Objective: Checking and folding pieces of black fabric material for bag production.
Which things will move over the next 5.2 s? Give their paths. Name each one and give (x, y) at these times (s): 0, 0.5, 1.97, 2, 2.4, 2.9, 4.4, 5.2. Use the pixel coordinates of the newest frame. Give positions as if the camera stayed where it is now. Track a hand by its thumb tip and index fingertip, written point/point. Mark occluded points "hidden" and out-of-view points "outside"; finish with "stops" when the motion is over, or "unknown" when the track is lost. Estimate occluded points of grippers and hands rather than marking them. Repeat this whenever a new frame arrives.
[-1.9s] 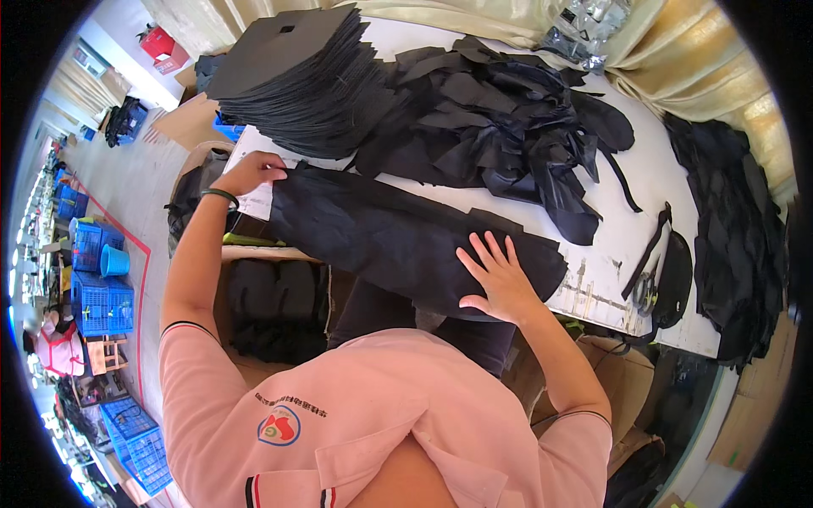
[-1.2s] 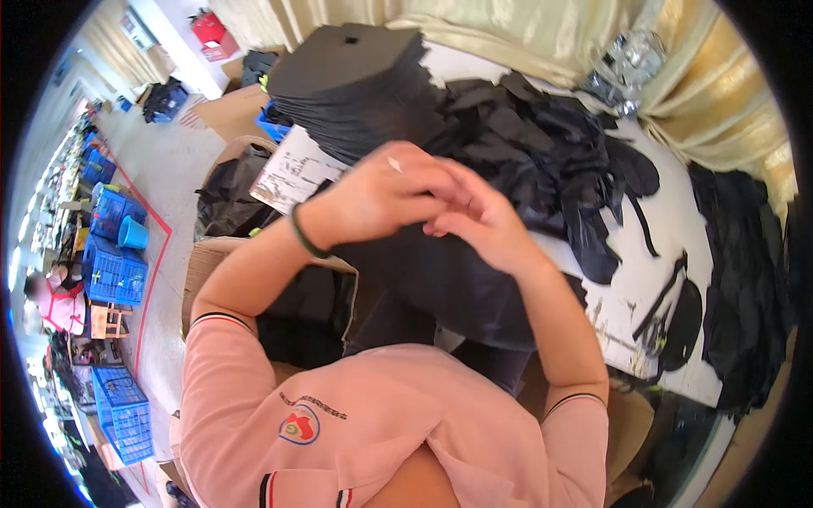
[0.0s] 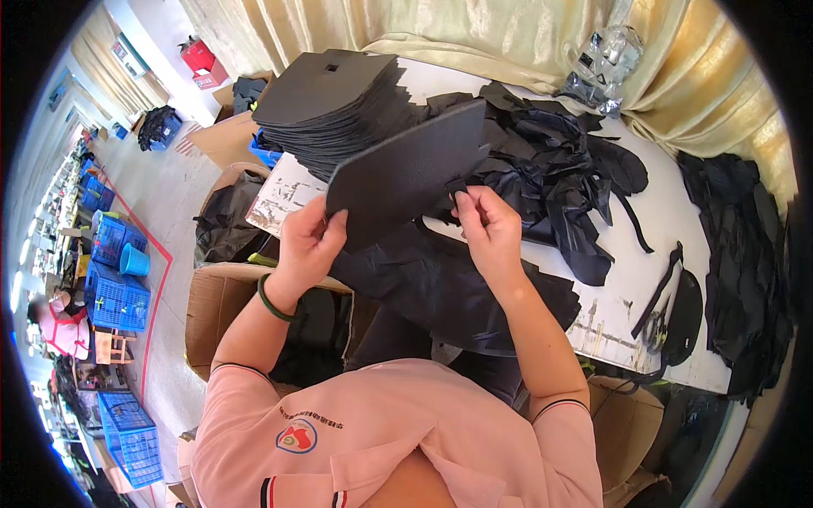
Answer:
black foam panel with square hole: (406, 171) (428, 270) (482, 303) (482, 303) (483, 306) (494, 300) stops
long black fabric piece with strap: (438, 288) (461, 303) (399, 266) stops
long black fabric piece with strap: hidden hidden hidden hidden hidden (569, 224) (492, 142) (481, 200)
left hand: (342, 213)/(351, 199) (422, 254)/(430, 215) (488, 279)/(509, 268) (487, 279)/(509, 268) (488, 279)/(509, 271) (460, 342)/(494, 311) (567, 153)/(506, 43) (381, 164)/(388, 147)
right hand: (458, 202)/(457, 202) (446, 232)/(440, 227) (509, 292)/(511, 249) (511, 292)/(512, 250) (510, 290)/(512, 250) (568, 248)/(581, 233) outside (602, 211)/(622, 205)

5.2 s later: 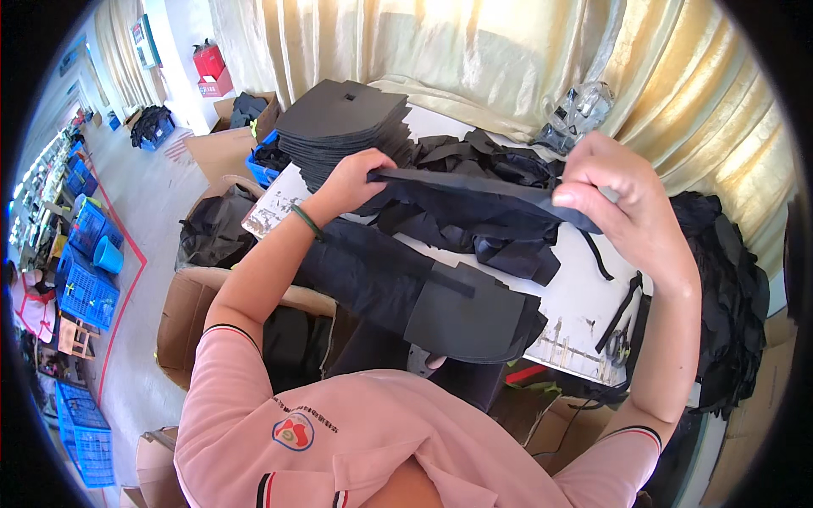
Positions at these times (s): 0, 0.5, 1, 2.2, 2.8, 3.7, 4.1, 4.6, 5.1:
black foam panel with square hole: (340, 110) (340, 110) (340, 110) (341, 111) (352, 109) (434, 238) (417, 250) (440, 289) (471, 303)
long black fabric piece with strap: (470, 210) (380, 339) (405, 296) (393, 282) (399, 283) (451, 323) (447, 308) (347, 250) (381, 278)
left hand: (383, 184)/(391, 170) (267, 264)/(267, 258) (327, 234)/(313, 225) (343, 145)/(338, 115) (319, 125)/(323, 110) (358, 260)/(389, 240) (420, 237)/(432, 221) (329, 171)/(333, 173) (404, 244)/(410, 222)
right hand: (558, 197)/(573, 198) (505, 379)/(503, 377) (506, 301)/(509, 294) (429, 246)/(428, 242) (409, 254)/(408, 254) (442, 228)/(446, 224) (449, 246)/(429, 232) (469, 272)/(461, 248) (488, 299)/(486, 268)

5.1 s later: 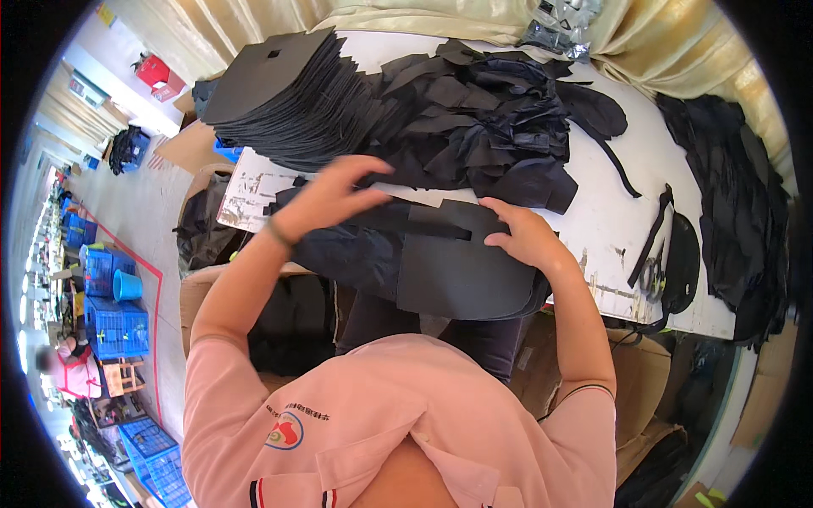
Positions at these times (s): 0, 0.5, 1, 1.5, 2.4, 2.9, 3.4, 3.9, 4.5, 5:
long black fabric piece with strap: hidden hidden hidden hidden (447, 120) (450, 78) (413, 102) (375, 269) (398, 250) (402, 243)
left hand: (375, 199)/(377, 170) (452, 245)/(481, 220) (461, 234)/(487, 202) (450, 306)/(485, 262) (412, 157)/(409, 129) (435, 66)/(414, 53) (336, 109)/(331, 84) (240, 243)/(252, 228) (300, 213)/(281, 210) (289, 202)/(285, 196)
right hand: (492, 240)/(483, 203) (489, 245)/(483, 201) (490, 245)/(484, 203) (550, 184)/(555, 178) (463, 92)/(461, 74) (510, 43)/(482, 8) (524, 104)/(508, 78) (504, 386)/(486, 356) (517, 246)/(516, 226) (458, 297)/(453, 246)

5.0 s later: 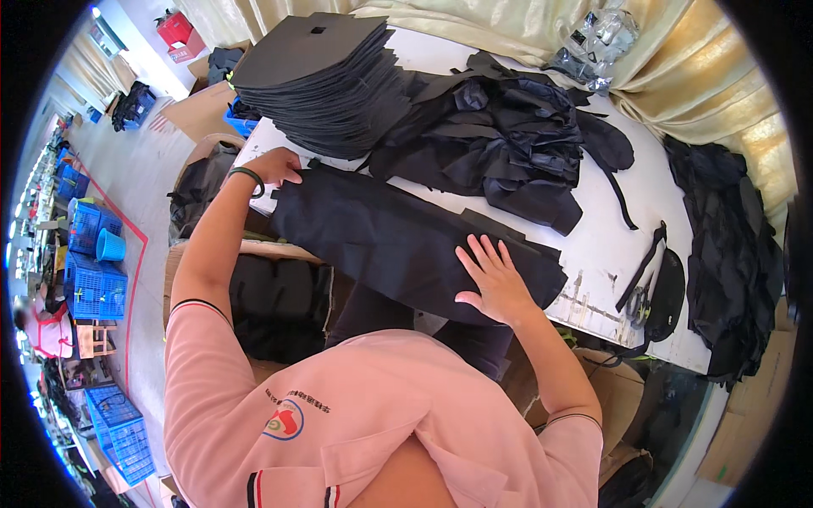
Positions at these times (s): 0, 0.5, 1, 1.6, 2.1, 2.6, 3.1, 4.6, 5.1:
black foam panel with square hole: (307, 48) (307, 48) (307, 48) (337, 41) (433, 203) (403, 215) (455, 262) (472, 268) (473, 274)
long black fabric piece with strap: (406, 241) (405, 252) (392, 238) (410, 248) (463, 303) (467, 288) (357, 227) (372, 237) (372, 237)
left hand: (300, 182)/(296, 176) (371, 174)/(362, 165) (304, 84)/(297, 59) (268, 93)/(277, 76) (341, 249)/(375, 197) (401, 194)/(420, 180) (251, 126)/(253, 130) (483, 246)/(518, 210) (453, 305)/(482, 258)
right hand: (459, 300)/(461, 250) (423, 220)/(429, 164) (418, 203)/(410, 194) (434, 162)/(438, 157) (445, 173)/(448, 165) (438, 214)/(413, 191) (490, 237)/(479, 206) (501, 252)/(507, 219) (507, 153)/(512, 137)

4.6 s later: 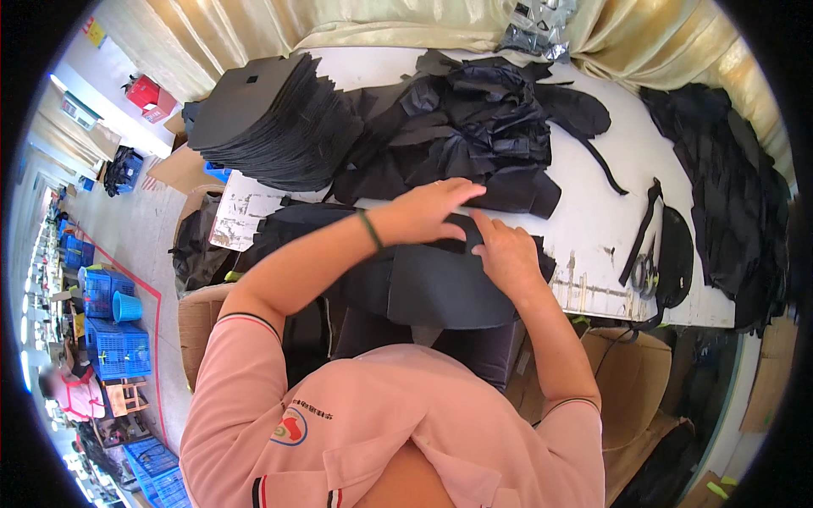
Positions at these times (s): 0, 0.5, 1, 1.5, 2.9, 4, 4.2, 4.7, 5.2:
long black fabric piece with strap: hidden (468, 105) (439, 96) (326, 31) (350, 209) (385, 267) (393, 261) (380, 265) (364, 273)
left hand: (459, 251)/(488, 206) (443, 315)/(464, 263) (423, 192)/(399, 140) (281, 79)/(278, 47) (325, 191)/(331, 174) (293, 231)/(283, 227) (299, 226)/(290, 221) (269, 200)/(258, 217) (306, 136)/(291, 141)
right hand: (481, 253)/(480, 218) (471, 149)/(472, 132) (468, 69)/(462, 59) (442, 64)/outside (390, 284)/(408, 267) (489, 255)/(496, 240) (460, 292)/(453, 250) (445, 289)/(438, 241) (332, 205)/(330, 178)

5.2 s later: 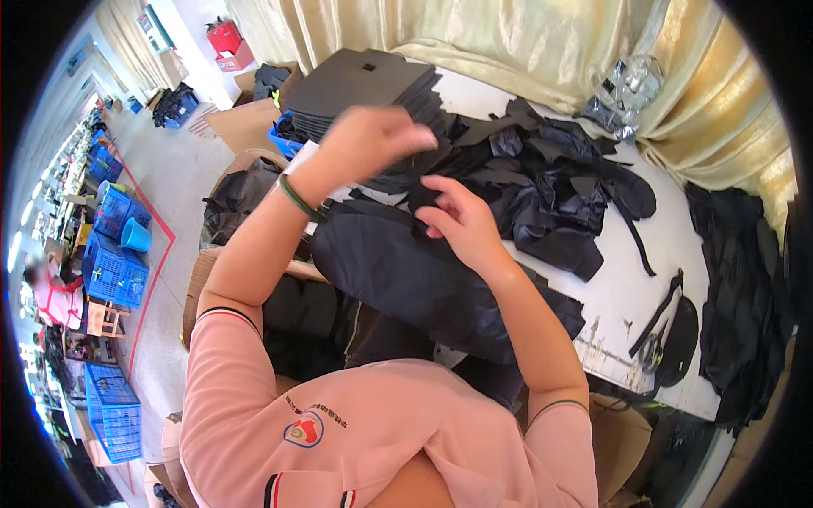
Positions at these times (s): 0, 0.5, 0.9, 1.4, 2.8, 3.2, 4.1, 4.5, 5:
black foam panel with square hole: (361, 83) (364, 80) (392, 83) (438, 158) (439, 270) (468, 268) (503, 311) stops
long black fabric piece with strap: (432, 282) (426, 278) (436, 281) (441, 288) (473, 323) (514, 329) (398, 268) (409, 288) (409, 288)
left hand: (425, 141)/(402, 139) (350, 110)/(354, 89) (332, 128)/(339, 116) (367, 192)/(379, 171) (439, 249)/(456, 226) (447, 228)/(460, 223) (319, 180)/(314, 170) (498, 279)/(519, 261) (494, 296)/(521, 286)
right hand: (422, 211)/(425, 186) (444, 221)/(441, 220) (463, 194)/(455, 197) (477, 199)/(477, 202) (464, 244)/(457, 229) (484, 263)/(462, 243) (527, 297)/(532, 268) (525, 305)/(534, 263) (528, 306)/(539, 269)

